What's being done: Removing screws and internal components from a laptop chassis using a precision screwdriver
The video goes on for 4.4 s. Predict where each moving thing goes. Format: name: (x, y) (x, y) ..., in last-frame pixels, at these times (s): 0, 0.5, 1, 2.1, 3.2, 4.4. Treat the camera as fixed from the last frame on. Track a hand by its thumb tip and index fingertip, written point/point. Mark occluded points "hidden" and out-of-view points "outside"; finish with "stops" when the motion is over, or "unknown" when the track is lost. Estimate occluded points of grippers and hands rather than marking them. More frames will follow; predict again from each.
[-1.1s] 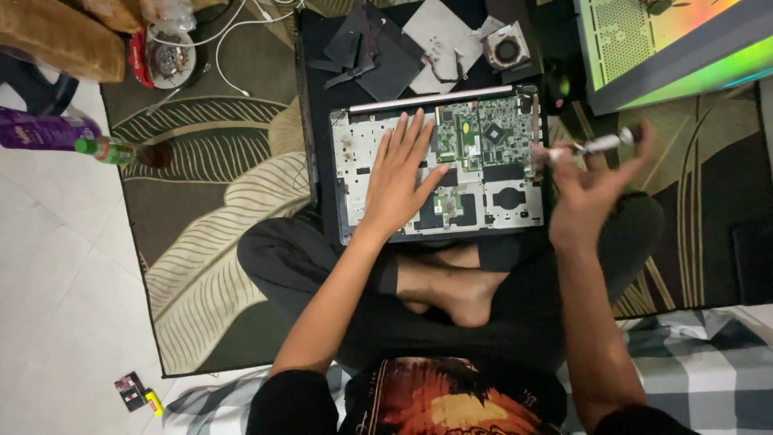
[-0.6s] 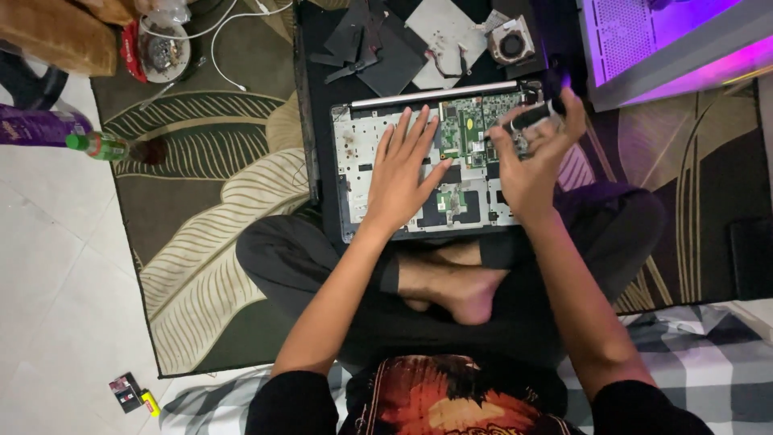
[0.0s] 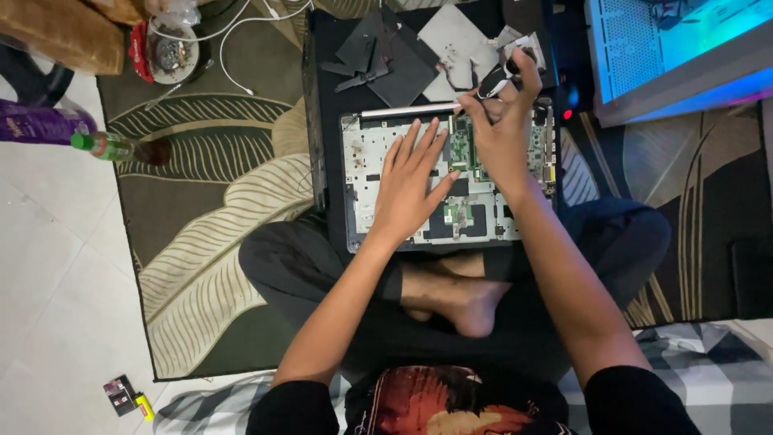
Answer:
black and white precision screwdriver: (488, 86) (486, 86) (473, 94) stops
right hand: (464, 97)/(512, 56) (462, 98)/(503, 60) (456, 103)/(478, 73) (463, 103)/(494, 65) stops

